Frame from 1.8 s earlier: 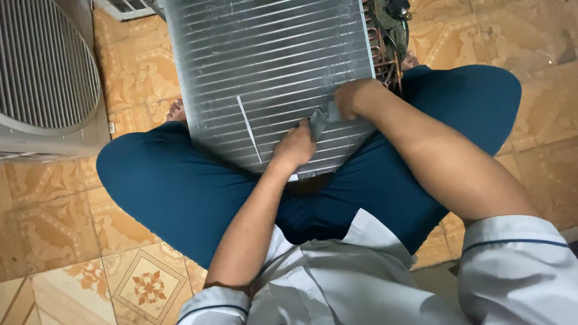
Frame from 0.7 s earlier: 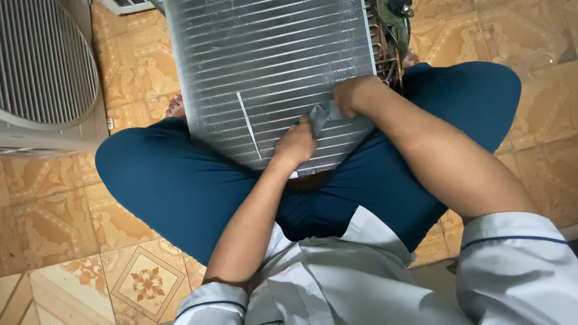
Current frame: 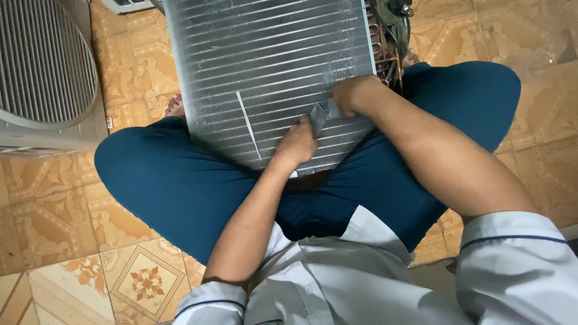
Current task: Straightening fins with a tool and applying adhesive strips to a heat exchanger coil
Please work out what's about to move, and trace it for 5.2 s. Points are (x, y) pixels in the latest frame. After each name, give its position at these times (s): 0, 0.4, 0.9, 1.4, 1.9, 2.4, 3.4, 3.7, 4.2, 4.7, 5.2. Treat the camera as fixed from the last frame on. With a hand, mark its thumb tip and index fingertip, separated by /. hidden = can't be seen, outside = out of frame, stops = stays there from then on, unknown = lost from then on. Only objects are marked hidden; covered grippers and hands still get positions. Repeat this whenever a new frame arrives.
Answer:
crumpled silver-gray strip: (317, 120) (318, 123) (309, 112) (317, 120) (316, 119) (314, 108) (310, 111) stops
flat silver-gray strip: (333, 108) (333, 111) (330, 97) (335, 104) (334, 103) (331, 94) (334, 95) (330, 100) stops
left hand: (308, 138)/(303, 126) (309, 141)/(307, 130) (304, 131)/(298, 117) (310, 135)/(306, 124) (310, 136)/(305, 122) (308, 129)/(305, 116) (305, 135)/(298, 115) stops
right hand: (352, 113)/(354, 114) (350, 112)/(353, 112) (346, 100)/(351, 101) (352, 107)/(354, 105) (354, 105)/(355, 106) (349, 97)/(351, 99) (353, 96)/(355, 96) (351, 101)/(353, 102) (344, 102)/(348, 105) (345, 104)/(351, 105) (346, 108)/(351, 112)

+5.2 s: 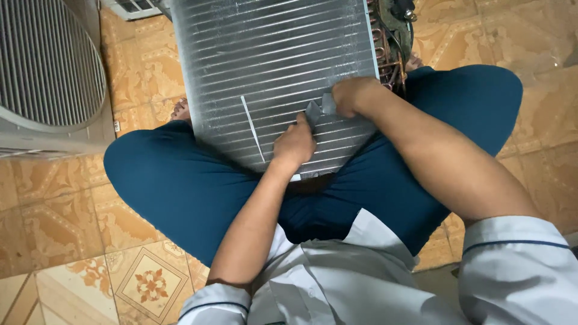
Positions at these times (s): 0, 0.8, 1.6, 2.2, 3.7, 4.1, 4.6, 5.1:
thin metal blade tool: (253, 129) (253, 129) (253, 129) (253, 129) (246, 110) (268, 96) (289, 101) (275, 90)
crumpled silver-gray strip: (312, 115) (311, 114) (311, 111) (304, 114) (302, 104) stops
flat silver-gray strip: (329, 103) (333, 100) (330, 99) (337, 97) (338, 92) (330, 97) (332, 97) hidden
left hand: (308, 140)/(298, 118) (309, 131)/(303, 123) (306, 126)/(302, 117) (305, 131)/(297, 119) (251, 123)/(239, 107) (265, 112)/(267, 106) (299, 103)/(300, 98) (281, 91)/(286, 90)
right hand: (348, 109)/(352, 113) (353, 104)/(356, 104) (348, 102)/(351, 103) (357, 100)/(358, 97) (362, 96)/(362, 92) (356, 106)/(353, 102) (357, 99)/(355, 98) (317, 74)/(318, 72)

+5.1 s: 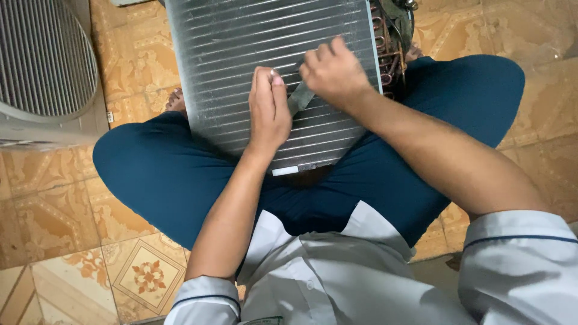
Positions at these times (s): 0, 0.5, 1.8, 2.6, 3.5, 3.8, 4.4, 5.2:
thin metal blade tool: (274, 79) hidden (291, 83) (299, 87) stops
left hand: (280, 81)/(284, 80) (328, 111)/(316, 108) (293, 83)/(305, 78) (311, 97)/(313, 93) (314, 97)/(316, 93) (314, 97)/(316, 93) (307, 98)/(314, 92) (308, 96)/(314, 91)
right hand: (317, 63)/(318, 62) (312, 83)/(314, 74) (357, 94)/(356, 96) (354, 95)/(350, 94) (348, 96)/(344, 98) (343, 97)/(341, 97) stops

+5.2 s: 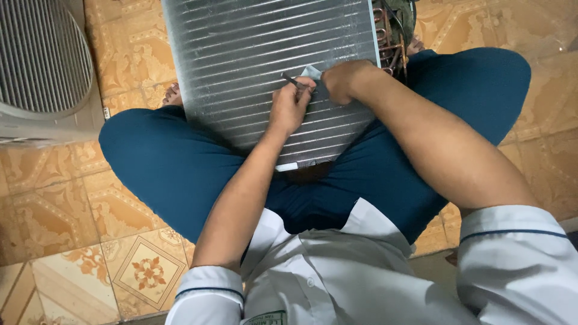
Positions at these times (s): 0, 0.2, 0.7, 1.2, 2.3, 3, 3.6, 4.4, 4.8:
right hand: (348, 92)/(339, 91) (344, 92)/(336, 89) (345, 93)/(337, 90) (342, 94)/(344, 96) (337, 96)/(343, 100) (343, 96)/(348, 100) (339, 94)/(343, 97) stops

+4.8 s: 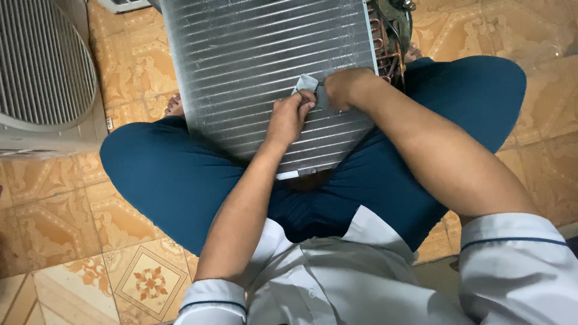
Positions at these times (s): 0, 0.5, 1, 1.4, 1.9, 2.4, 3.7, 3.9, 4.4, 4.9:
thin metal blade tool: (302, 96) (304, 94) (299, 83) (298, 80) (295, 86) (298, 93) (300, 96) (299, 96) stops
flat silver-gray strip: (322, 97) (323, 99) (326, 100) (331, 106) (331, 106) (329, 104) (329, 98) (327, 97) (330, 98) (325, 94)
left hand: (312, 105)/(315, 102) (310, 104)/(314, 101) (310, 101)/(304, 100) (302, 103)/(303, 90) (301, 100)/(298, 95) (310, 102)/(310, 98) (308, 105)/(311, 100) stops
right hand: (339, 102)/(345, 104) (340, 102)/(346, 104) (339, 98)/(346, 99) (304, 101)/(313, 96) (311, 97)/(309, 82) (342, 90)/(342, 88) (346, 84)/(343, 79) (347, 84)/(343, 78) (349, 81)/(349, 86) (346, 93)/(342, 95)

